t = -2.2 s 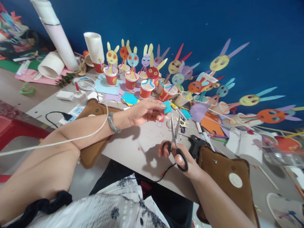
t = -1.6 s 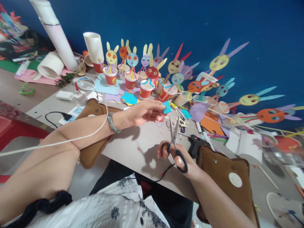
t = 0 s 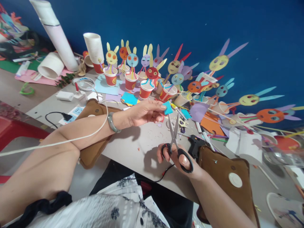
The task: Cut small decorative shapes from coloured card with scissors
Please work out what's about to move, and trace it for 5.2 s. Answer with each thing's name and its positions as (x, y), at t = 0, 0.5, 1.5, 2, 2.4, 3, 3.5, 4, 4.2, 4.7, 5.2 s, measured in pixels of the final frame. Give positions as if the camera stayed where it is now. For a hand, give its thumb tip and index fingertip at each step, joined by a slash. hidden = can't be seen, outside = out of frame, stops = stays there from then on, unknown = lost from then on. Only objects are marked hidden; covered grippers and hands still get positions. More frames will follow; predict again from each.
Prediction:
black-handled scissors: (174, 141) (188, 131) (176, 128) (182, 126) (178, 127) (185, 122) (177, 128) (182, 129) (183, 128) (183, 136) (172, 141)
small turquoise card piece: (168, 108) (168, 128) (166, 131) (172, 125) (168, 129) (165, 121) (165, 133) (170, 129) (171, 129) (168, 110) (167, 107)
left hand: (169, 107)/(160, 110) (169, 130)/(164, 127) (164, 132)/(165, 133) (160, 124)/(160, 125) (166, 130)/(164, 127) (166, 119)/(164, 120) (170, 131)/(164, 131) (173, 135)/(165, 132) (173, 134)/(168, 130) (168, 109)/(164, 113) (169, 105)/(162, 110)
right hand: (182, 159)/(170, 162) (175, 134)/(172, 137) (163, 136)/(166, 137) (171, 130)/(176, 133) (166, 134)/(171, 135) (176, 124)/(183, 132) (165, 136)/(167, 137) (168, 133)/(172, 136) (168, 134)/(172, 136) (187, 155)/(167, 151) (179, 158)/(163, 159)

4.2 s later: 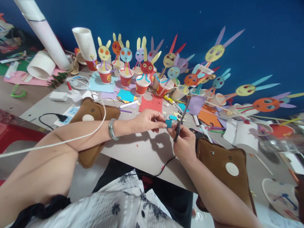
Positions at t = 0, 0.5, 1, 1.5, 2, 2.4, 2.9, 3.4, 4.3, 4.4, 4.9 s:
black-handled scissors: (181, 122) (180, 130) (169, 136) (169, 134) (170, 133) (169, 132) (167, 133) (170, 132) (173, 132) stops
small turquoise card piece: (168, 124) (164, 104) (163, 101) (162, 102) (165, 107) (165, 110) (162, 110) (164, 110) (164, 117) stops
left hand: (171, 129)/(165, 125) (164, 104)/(160, 108) (165, 100)/(158, 105) (165, 98)/(158, 106) (165, 108)/(159, 108) (169, 111)/(159, 111) (171, 112)/(159, 111) (170, 112)/(160, 113) (170, 120)/(161, 120) stops
right hand: (166, 129)/(170, 130) (184, 148)/(165, 146) (176, 151)/(162, 153) (177, 149)/(163, 152) (177, 147)/(163, 151) (178, 146)/(163, 151) (174, 148)/(162, 151) (177, 146)/(164, 150) (189, 142)/(172, 155) (190, 142)/(172, 156) (192, 141)/(174, 157)

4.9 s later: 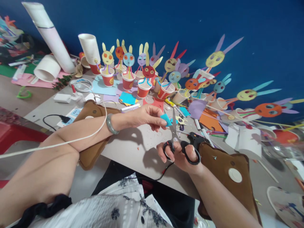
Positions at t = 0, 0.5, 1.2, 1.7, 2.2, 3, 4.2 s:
black-handled scissors: (174, 136) (174, 135) (180, 133) (175, 130) (182, 127) (174, 130) (174, 131)
small turquoise card piece: (166, 120) (166, 119) (166, 121) (163, 134) (168, 132) (161, 136) (164, 135)
left hand: (171, 124)/(163, 123) (170, 123)/(160, 122) (170, 125)/(162, 124) (161, 141)/(160, 139) (163, 129)/(161, 131) (163, 135)/(162, 135) (163, 135)/(165, 133)
right hand: (193, 145)/(175, 161) (191, 146)/(176, 161) (190, 141)/(182, 157) (161, 139)/(164, 139) (167, 134)/(169, 135) (160, 138)/(164, 140) (161, 139)/(167, 141)

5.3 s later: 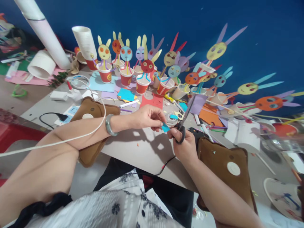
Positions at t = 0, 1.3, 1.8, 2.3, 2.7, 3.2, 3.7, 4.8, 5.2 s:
black-handled scissors: (182, 124) (171, 131) (170, 138) (192, 129) (191, 129) (191, 131) (190, 132) (175, 126) (177, 125)
left hand: (164, 127)/(165, 124) (163, 125)/(164, 122) (164, 129)/(164, 125) (168, 136)/(167, 126) (168, 132)/(168, 128) (168, 132)/(167, 129) (166, 132)/(165, 129) (161, 132)/(161, 121) (162, 130)/(161, 119)
right hand: (169, 129)/(169, 134) (166, 134)/(170, 136) (169, 135)/(168, 137) (171, 130)/(172, 132) (170, 131)/(173, 133) (170, 133)/(173, 134) (169, 134)/(172, 135) (160, 134)/(164, 135) (160, 133)/(165, 137)

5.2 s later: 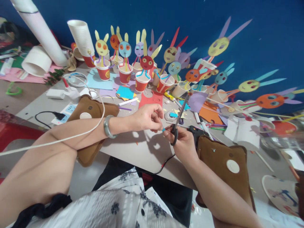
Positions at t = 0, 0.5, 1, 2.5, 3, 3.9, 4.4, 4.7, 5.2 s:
black-handled scissors: (177, 123) (185, 125) (182, 124) (183, 125) (184, 125) (169, 125) stops
small turquoise card piece: (164, 130) (169, 125) (166, 125) (166, 133) (164, 134) (166, 115) stops
left hand: (162, 129)/(161, 117) (169, 120)/(166, 117) (167, 125)/(164, 123) (164, 136)/(161, 136) (167, 132)/(165, 132) (165, 113)/(164, 114) stops
right hand: (160, 132)/(164, 135) (168, 128)/(169, 130) (165, 129)/(166, 130) (167, 130)/(169, 132) (167, 129)/(168, 132) (160, 137)/(163, 137) (159, 135)/(163, 138) stops

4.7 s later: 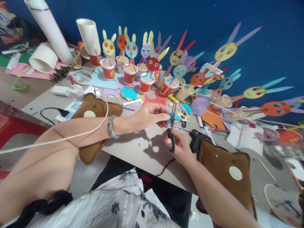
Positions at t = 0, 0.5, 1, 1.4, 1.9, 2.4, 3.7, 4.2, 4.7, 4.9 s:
black-handled scissors: (172, 127) (172, 127) (172, 127) (172, 127) (174, 128) (176, 129) (177, 133) (178, 134) stops
small turquoise card piece: (171, 118) (171, 118) (170, 118) (171, 118) (171, 118) (171, 120) (167, 124) (166, 127) (166, 129) (165, 130)
left hand: (170, 116)/(169, 116) (170, 116)/(169, 116) (170, 115)/(169, 116) (170, 116)/(170, 115) (170, 116)/(170, 115) (171, 117)/(170, 117) (169, 122)/(168, 120) (168, 125)/(168, 125) (165, 127)/(166, 127) (165, 127)/(166, 128)
right hand: (163, 137)/(165, 140) (163, 137)/(165, 140) (164, 138)/(167, 141) (167, 140)/(169, 143) (168, 141)/(170, 143) (172, 144)/(172, 143) (174, 146)/(180, 147) (174, 150)/(182, 148) (174, 152)/(186, 148) (172, 150)/(188, 147)

